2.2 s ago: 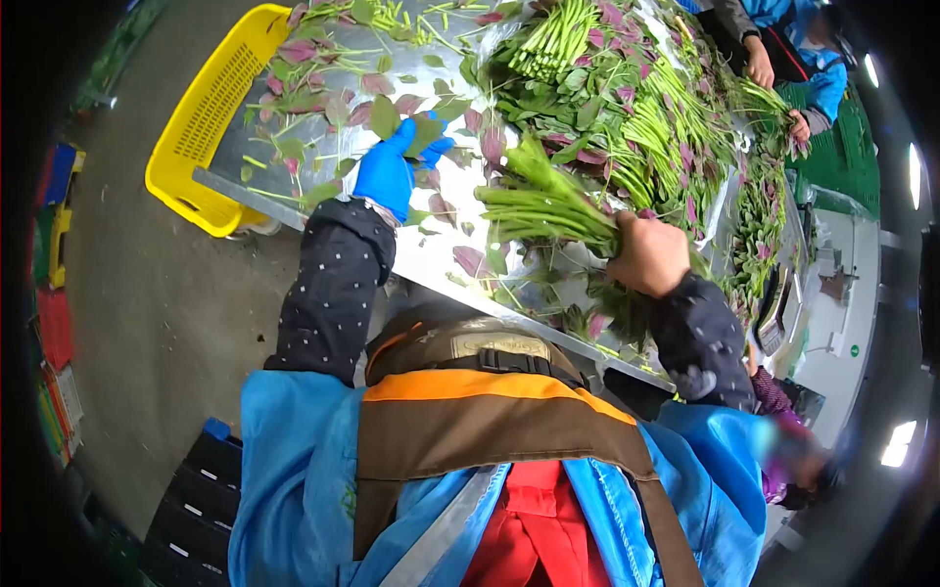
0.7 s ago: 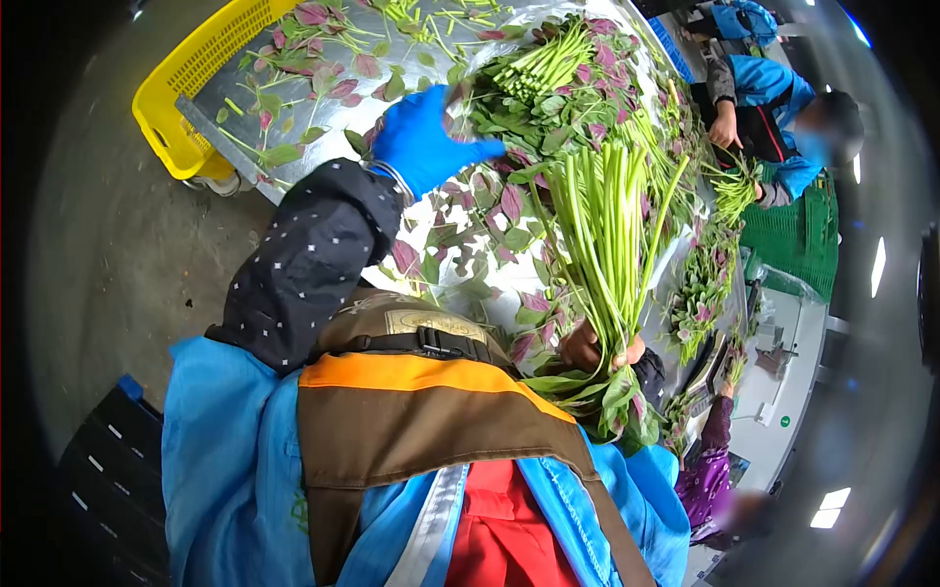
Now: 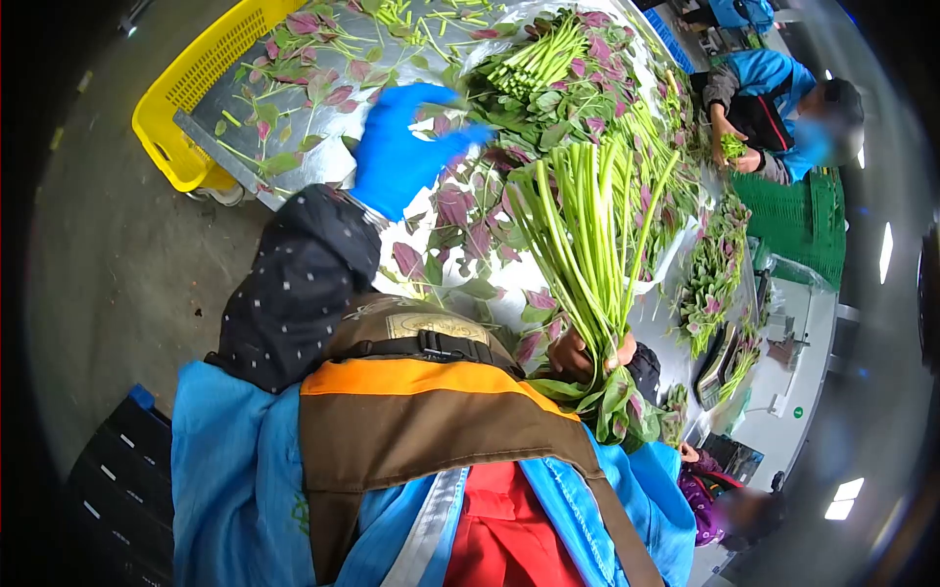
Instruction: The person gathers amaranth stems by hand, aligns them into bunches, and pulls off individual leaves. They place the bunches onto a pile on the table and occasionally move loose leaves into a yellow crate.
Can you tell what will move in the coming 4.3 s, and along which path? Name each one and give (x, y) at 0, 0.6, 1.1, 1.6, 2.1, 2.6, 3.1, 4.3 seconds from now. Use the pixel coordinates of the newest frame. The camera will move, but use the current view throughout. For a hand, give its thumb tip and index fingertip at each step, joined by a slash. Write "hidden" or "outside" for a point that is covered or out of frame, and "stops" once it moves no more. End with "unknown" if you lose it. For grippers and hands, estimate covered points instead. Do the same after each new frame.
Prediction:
large bunch of amaranth stems: (592, 286) (578, 290) (571, 304) (554, 375) (537, 297) (488, 200) (453, 186) (462, 96)
left hand: (479, 135)/(454, 110) (487, 166)/(489, 144) (462, 134)/(465, 110) (507, 383)/(547, 332) (465, 334)/(471, 310) (477, 288)/(478, 263) (463, 277)/(466, 263) (499, 181)/(501, 165)
right hand: (613, 368)/(578, 344) (608, 371)/(566, 358) (599, 387)/(553, 354) (553, 384)/(528, 339) (618, 288)/(610, 240) (482, 259)/(460, 254) (474, 246)/(457, 246) (632, 252)/(616, 245)

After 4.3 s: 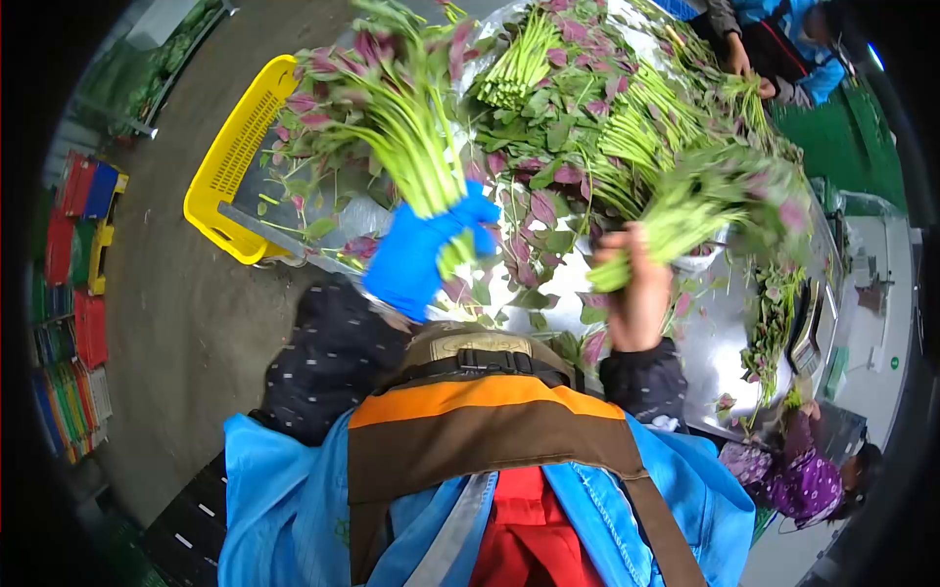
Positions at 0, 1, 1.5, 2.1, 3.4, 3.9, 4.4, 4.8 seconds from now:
large bunch of amaranth stems: (411, 139) (501, 210) (506, 208) (505, 216) (495, 217) (409, 159) (376, 86) (496, 180)
left hand: (466, 204)/(477, 185) (530, 314)/(527, 283) (527, 313)/(522, 279) (523, 306)/(523, 276) (495, 302)/(492, 284) (422, 189)/(451, 201) (421, 111)/(453, 106) (532, 268)/(535, 256)
right hand: (644, 231)/(628, 227) (546, 251)/(561, 238) (581, 273)/(594, 261) (551, 263)/(535, 264) (511, 278)/(496, 272) (693, 230)/(666, 231) (721, 234)/(701, 232) (576, 259)/(563, 262)

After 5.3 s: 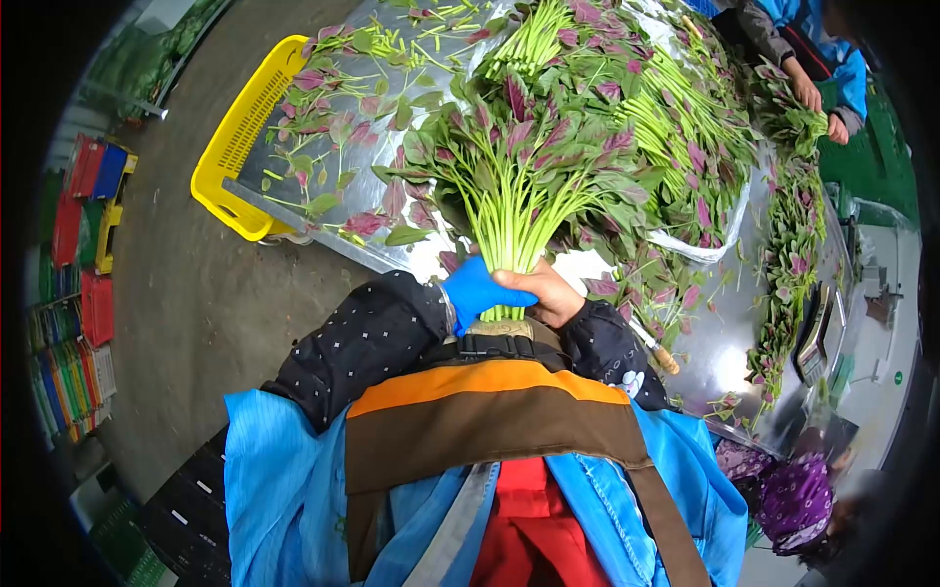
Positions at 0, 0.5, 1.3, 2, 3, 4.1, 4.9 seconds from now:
large bunch of amaranth stems: (511, 198) (525, 195) (522, 188) (522, 186) (516, 195) (620, 266) (807, 365)
left hand: (533, 297)/(538, 266) (487, 170)/(459, 176) (464, 190)/(451, 189) (492, 191)/(488, 200) (473, 298)/(476, 291) (559, 291)/(578, 280) (705, 375)/(702, 337)
right hand: (500, 271)/(484, 249) (485, 287)/(483, 263) (494, 285)/(489, 251) (493, 284)/(488, 252) (493, 285)/(488, 251) (569, 363)/(580, 335) (774, 426)/(774, 415)

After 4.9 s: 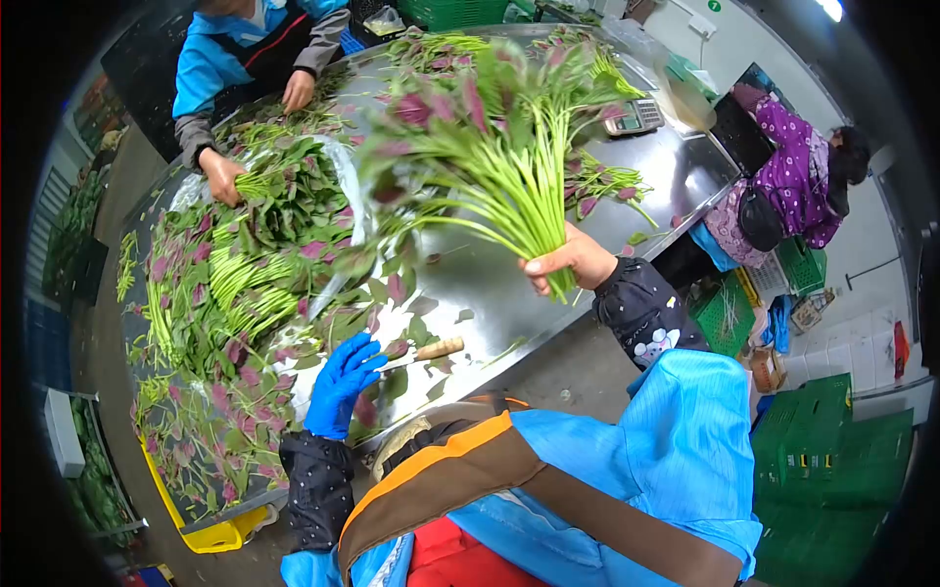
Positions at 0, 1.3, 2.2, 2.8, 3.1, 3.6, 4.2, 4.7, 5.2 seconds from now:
large bunch of amaranth stems: (499, 169) (506, 206) (506, 206) (506, 206) (506, 206) (506, 206) hidden hidden hidden
small bunch of amaranth stems: hidden hidden hidden (239, 222) (239, 222) (248, 213) (260, 159) (244, 208) (222, 190)
left hand: (363, 375)/(363, 339) (276, 435)/(258, 414) (195, 447)/(180, 441) stops
right hand: (527, 273)/(519, 262) (470, 316)/(460, 298) (261, 271)/(232, 245) (252, 272)/(226, 241) (247, 265)/(226, 242) (241, 221)/(239, 203) (250, 176)/(254, 172) (240, 223)/(240, 209) (220, 199)/(221, 187)

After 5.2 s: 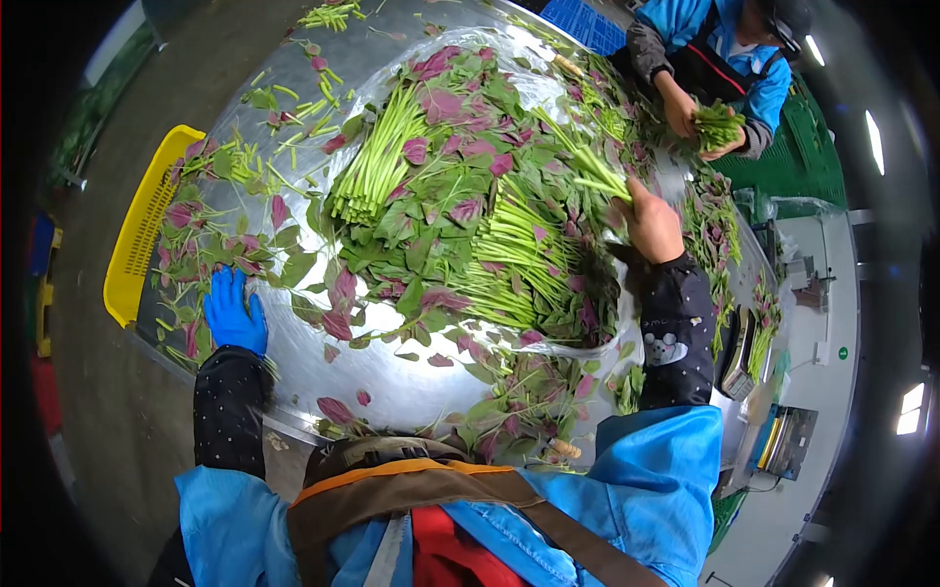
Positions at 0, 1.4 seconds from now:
small bunch of amaranth stems: (614, 188) (550, 227)
left hand: (251, 298)/(238, 271) (526, 287)/(541, 280)
right hand: (614, 203)/(626, 196) (561, 254)/(560, 228)

